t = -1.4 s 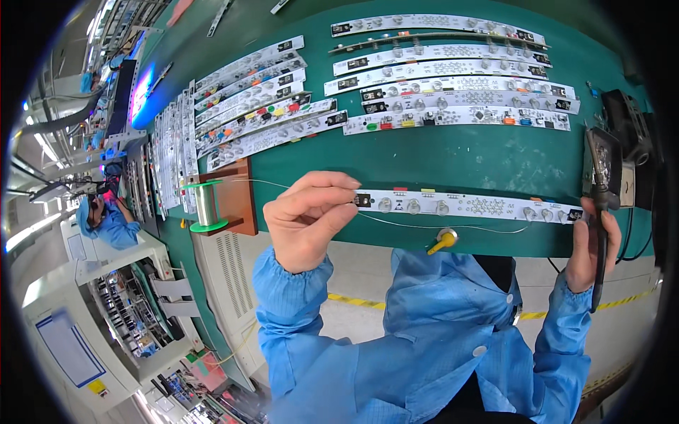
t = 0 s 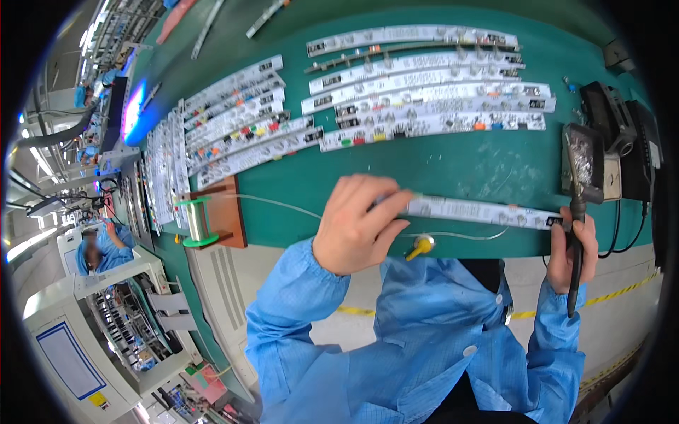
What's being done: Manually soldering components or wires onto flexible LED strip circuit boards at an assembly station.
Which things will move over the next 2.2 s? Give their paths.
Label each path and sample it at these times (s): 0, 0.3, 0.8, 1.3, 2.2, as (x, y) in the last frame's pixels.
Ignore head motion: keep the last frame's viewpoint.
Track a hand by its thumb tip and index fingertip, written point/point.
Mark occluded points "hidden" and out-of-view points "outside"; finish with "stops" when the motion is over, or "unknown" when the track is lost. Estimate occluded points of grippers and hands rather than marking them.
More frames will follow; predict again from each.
white LED strip circuit board: (475, 212) (454, 103) outside outside hidden
white LED strip circuit board: (267, 16) (267, 16) outside (441, 193) (456, 201)
black soldering iron: (577, 214) (616, 215) (587, 209) (614, 249) (541, 261)
thin silver solder wire: (408, 235) (408, 235) (408, 235) (408, 235) (391, 266)
left hand: (393, 218)/(407, 198) (341, 144)/(346, 123) (267, 29)/(263, 23) (313, 206)/(327, 176) (496, 301)/(508, 289)
right hand: (558, 228)/(578, 221) (584, 248)/(615, 231) (561, 232)/(586, 219) (577, 262)/(608, 264) (510, 294)/(540, 292)

